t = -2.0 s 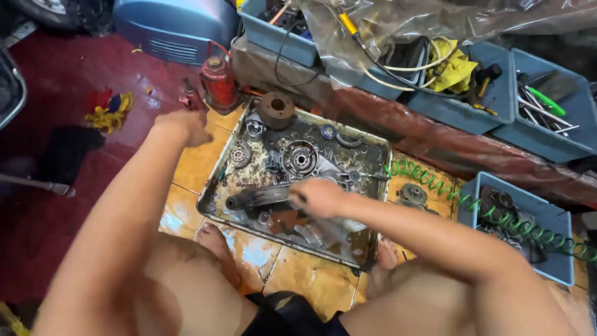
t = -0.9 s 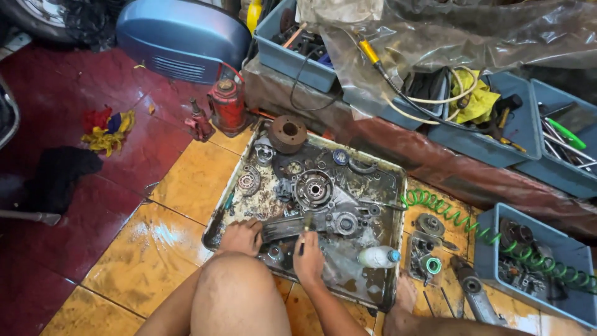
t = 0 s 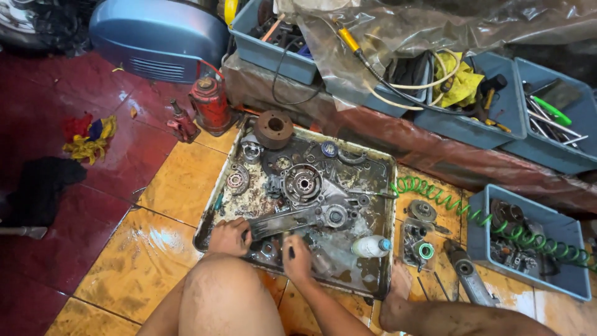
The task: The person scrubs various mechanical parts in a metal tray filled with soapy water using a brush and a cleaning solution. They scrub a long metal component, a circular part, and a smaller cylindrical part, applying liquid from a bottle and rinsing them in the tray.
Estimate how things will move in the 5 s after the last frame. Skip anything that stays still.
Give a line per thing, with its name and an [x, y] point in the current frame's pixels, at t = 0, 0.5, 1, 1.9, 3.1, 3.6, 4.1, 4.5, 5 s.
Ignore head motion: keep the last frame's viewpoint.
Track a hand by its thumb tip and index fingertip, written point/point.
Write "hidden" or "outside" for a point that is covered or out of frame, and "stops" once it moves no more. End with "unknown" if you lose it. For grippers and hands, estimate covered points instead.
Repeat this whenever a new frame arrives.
brush with black-tipped wooden handle: [288, 241] [278, 244] [283, 237] [270, 239] [285, 234] [290, 231] [290, 233] [275, 235] [278, 235]
right hand: [286, 244]/[286, 242] [276, 245]/[275, 247] [278, 237]/[277, 243] [275, 236]/[271, 238] [282, 234]/[284, 234] [288, 229]/[290, 233] [287, 231]/[289, 234] [278, 233]/[276, 236] [278, 233]/[276, 238]

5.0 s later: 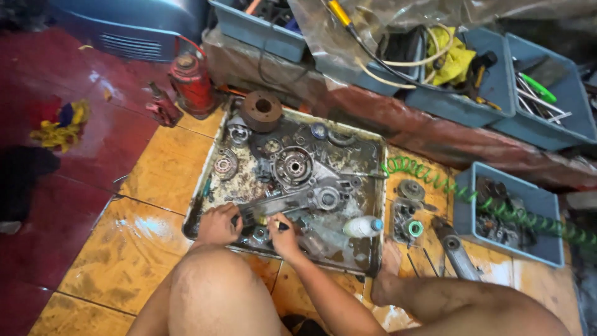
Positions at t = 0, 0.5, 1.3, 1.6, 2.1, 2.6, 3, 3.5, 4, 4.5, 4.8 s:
brush with black-tipped wooden handle: [270, 221] [270, 219] [286, 225] [292, 223] [288, 219] [285, 221] [289, 226] [294, 224] [293, 220] [288, 215] [259, 220]
right hand: [270, 219]/[268, 224] [270, 216]/[268, 221] [283, 222]/[281, 226] [296, 219]/[291, 222] [288, 215]/[287, 213] [284, 222]/[281, 217] [287, 225]/[285, 223] [292, 225]/[290, 220] [291, 220]/[290, 216] [283, 214]/[282, 210] [255, 221]/[251, 217]

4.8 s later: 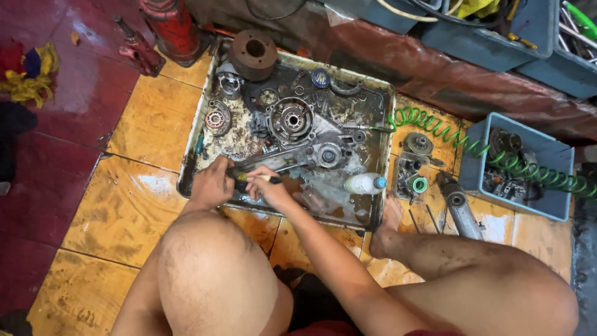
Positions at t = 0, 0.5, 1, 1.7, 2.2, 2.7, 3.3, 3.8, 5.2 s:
brush with black-tipped wooden handle: [256, 177] [262, 178] [265, 178] [266, 182] [275, 179] [271, 179] [275, 170] [266, 171] [286, 183]
right hand: [251, 178]/[247, 174] [253, 179]/[253, 175] [267, 178]/[265, 177] [277, 178]/[272, 177] [276, 176]/[272, 174] [274, 177]/[270, 173] [272, 171]/[269, 170] [263, 173]/[258, 171] [285, 185]/[285, 180]

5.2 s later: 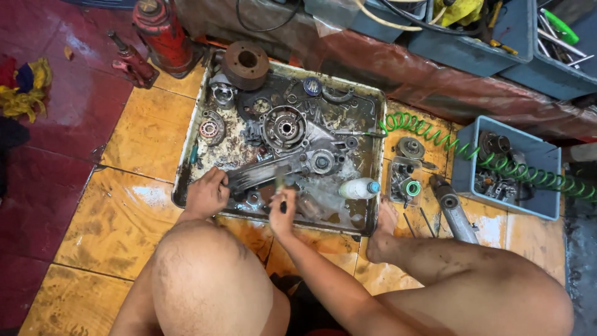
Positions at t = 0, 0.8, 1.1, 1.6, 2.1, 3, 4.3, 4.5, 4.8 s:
brush with black-tipped wooden handle: [281, 192] [285, 189] [286, 192] [272, 202] [272, 202] [275, 205] [287, 183] [269, 187] [285, 177]
right hand: [280, 194]/[280, 189] [288, 187]/[286, 186] [301, 191]/[285, 201] [273, 191]/[288, 168] [277, 188]/[287, 171] [279, 214]/[281, 206] [284, 186]/[283, 178] [268, 186]/[263, 184] [279, 180]/[280, 179]

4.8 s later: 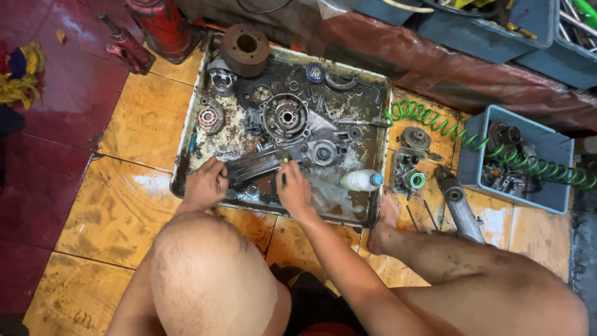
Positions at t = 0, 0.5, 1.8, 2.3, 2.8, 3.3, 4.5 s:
brush with black-tipped wooden handle: [285, 166] [282, 167] [270, 166] [295, 136] [265, 152] [251, 144] [231, 139]
plastic bottle with blue cap: [361, 180] [361, 180] [361, 180] [361, 180] [369, 174] [359, 170] [288, 218]
left hand: [221, 177]/[221, 176] [220, 178]/[221, 178] [223, 175]/[224, 169] [261, 140]/[266, 129] [237, 144]/[227, 142] [230, 145]/[218, 140] [211, 144]/[201, 142]
right hand: [279, 170]/[280, 169] [274, 171]/[276, 170] [274, 166]/[268, 159] [314, 132]/[297, 132] [350, 167]/[383, 177] [340, 164]/[365, 162] [266, 207]/[271, 202]

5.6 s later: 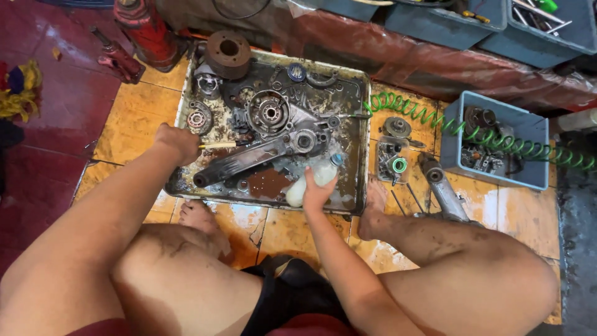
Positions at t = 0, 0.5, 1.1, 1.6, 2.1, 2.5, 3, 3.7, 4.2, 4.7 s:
brush with black-tipped wooden handle: [219, 145] [219, 148] [203, 150] [203, 154] [208, 151] [207, 150] [246, 140] [323, 158] [321, 154] [315, 132]
plastic bottle with blue cap: [313, 180] [344, 163] [255, 192] [252, 191] [309, 169] [356, 168] [346, 166] stops
left hand: [196, 149]/[189, 149] [196, 151]/[191, 150] [174, 143]/[168, 147] [171, 144]/[165, 148] [175, 141]/[170, 148] [175, 137]/[170, 145] [222, 150]/[219, 137] [204, 165]/[188, 164] [222, 177]/[209, 178] [249, 197]/[245, 203]
right hand: [305, 164]/[329, 164] [328, 156]/[355, 157] [251, 159]/[253, 165] [245, 163]/[251, 170] [302, 152]/[327, 148] [341, 159]/[368, 158] [305, 172]/[328, 175] [315, 145]/[321, 152] [305, 143]/[315, 147] [305, 125]/[305, 126]

